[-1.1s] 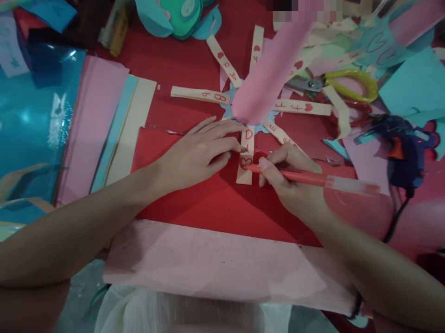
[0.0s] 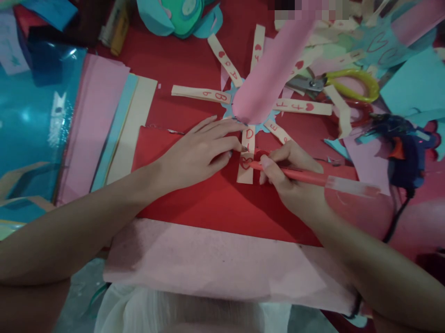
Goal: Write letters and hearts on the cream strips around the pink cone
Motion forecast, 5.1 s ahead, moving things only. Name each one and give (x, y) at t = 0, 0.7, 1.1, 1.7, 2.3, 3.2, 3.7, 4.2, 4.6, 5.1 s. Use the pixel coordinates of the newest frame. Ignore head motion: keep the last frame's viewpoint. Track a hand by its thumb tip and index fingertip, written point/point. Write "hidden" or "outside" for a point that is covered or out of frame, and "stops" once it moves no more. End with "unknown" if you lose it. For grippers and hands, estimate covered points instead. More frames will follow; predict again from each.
red marker pen: (314, 179) (321, 177) (316, 174) (318, 177) (324, 173) (309, 175) (315, 179) (322, 181) (325, 180) (323, 174)
right hand: (259, 157)/(271, 177) (262, 159)/(277, 178) (266, 156)/(273, 174) (262, 158)/(275, 178) (268, 155)/(279, 175) (261, 155)/(268, 172) (263, 157)/(272, 178) (265, 158)/(277, 177) (267, 160)/(278, 177) (269, 153)/(277, 172)

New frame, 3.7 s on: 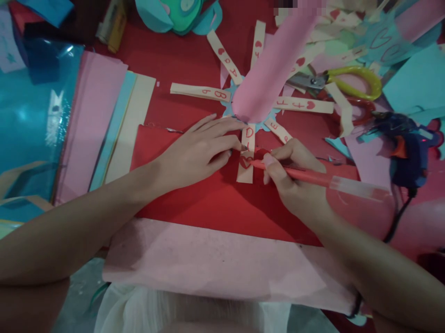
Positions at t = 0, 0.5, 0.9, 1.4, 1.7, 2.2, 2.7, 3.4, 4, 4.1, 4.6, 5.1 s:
red marker pen: (316, 179) (323, 180) (326, 179) (324, 174) (314, 176) (310, 182) (322, 181) (328, 180) (315, 176) (315, 178) (321, 180) (326, 178)

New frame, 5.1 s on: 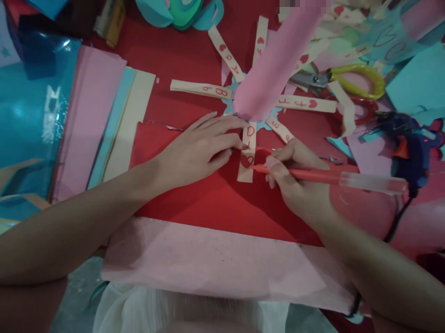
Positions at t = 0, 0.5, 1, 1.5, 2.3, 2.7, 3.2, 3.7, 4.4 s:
red marker pen: (329, 178) (339, 166) (330, 176) (331, 177) (336, 171) (332, 173) (335, 174) (332, 169) (328, 174)
right hand: (266, 156)/(278, 178) (283, 145)/(292, 165) (274, 150)/(281, 170) (271, 154)/(281, 172) (278, 147)/(286, 167) (275, 150)/(283, 169) (273, 152)/(282, 171) (278, 146)/(287, 167) (271, 151)/(278, 170)

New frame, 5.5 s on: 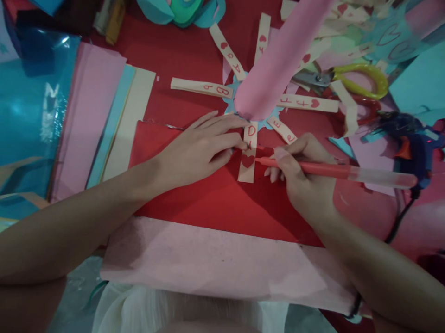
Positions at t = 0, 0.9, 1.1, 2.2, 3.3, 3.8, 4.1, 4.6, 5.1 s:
red marker pen: (335, 171) (331, 173) (337, 169) (313, 171) (295, 171) (332, 149) (329, 145) (335, 140) (312, 161)
left hand: (226, 147)/(241, 154) (226, 147)/(241, 154) (226, 147)/(242, 154) (226, 147)/(241, 153) (225, 146)/(240, 151) (225, 146)/(243, 151) (224, 144)/(242, 147) (211, 121)/(225, 113) (202, 117)/(219, 111)
right hand: (276, 148)/(285, 169) (274, 149)/(283, 169) (280, 145)/(292, 166) (273, 152)/(281, 163) (260, 152)/(268, 165) (303, 124)/(311, 150) (328, 111)/(320, 143) (342, 110)/(324, 126) (322, 118)/(305, 126)

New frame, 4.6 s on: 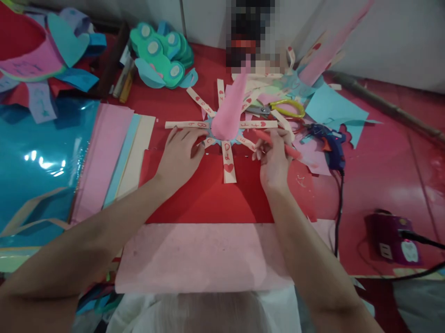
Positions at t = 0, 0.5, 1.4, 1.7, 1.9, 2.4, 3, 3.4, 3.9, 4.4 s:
red marker pen: (277, 144) (268, 159) (257, 159) (271, 155) (279, 153) (269, 156) (261, 157) (251, 158) (248, 161) (252, 164)
left hand: (200, 144)/(209, 138) (193, 142)/(204, 137) (205, 145)/(214, 140) (207, 147)/(218, 141) (205, 147)/(216, 137) (193, 142)/(198, 130) (199, 145)/(212, 137) (203, 143)/(210, 142) (203, 143)/(213, 135) (204, 145)/(217, 134)
right hand: (274, 128)/(270, 137) (264, 133)/(259, 139) (242, 143)/(247, 142) (256, 136)/(258, 138) (267, 132)/(266, 135) (253, 139)/(256, 139) (247, 143)/(249, 142) (235, 149)/(240, 144) (230, 150)/(237, 150) (238, 145)/(239, 152)

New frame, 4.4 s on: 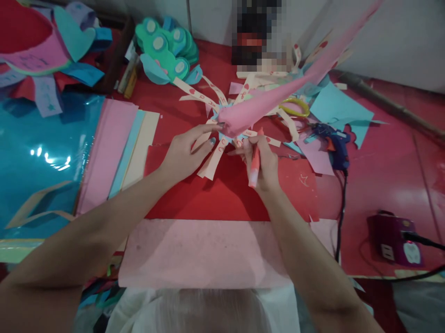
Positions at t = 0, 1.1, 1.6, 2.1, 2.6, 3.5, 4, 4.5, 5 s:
red marker pen: (255, 162) (253, 163) (256, 163) (265, 158) (263, 157) (277, 157) (260, 158) (255, 161) (257, 161)
pink paper cone with cream strips: (239, 117) (242, 116) (247, 114) (243, 109) (231, 113) stops
left hand: (208, 142)/(221, 130) (212, 138)/(223, 133) (215, 150)/(226, 141) (208, 145)/(219, 148) (209, 150)/(213, 157) (210, 143)/(216, 144) (215, 152)/(223, 148) (219, 158)/(227, 150) (212, 152)/(222, 150)
right hand: (242, 142)/(243, 150) (240, 143)/(240, 152) (243, 142)/(243, 151) (256, 136)/(255, 145) (250, 138)/(256, 143) (271, 134)/(268, 137) (249, 138)/(248, 142) (245, 141)/(243, 145) (246, 140)/(244, 144)

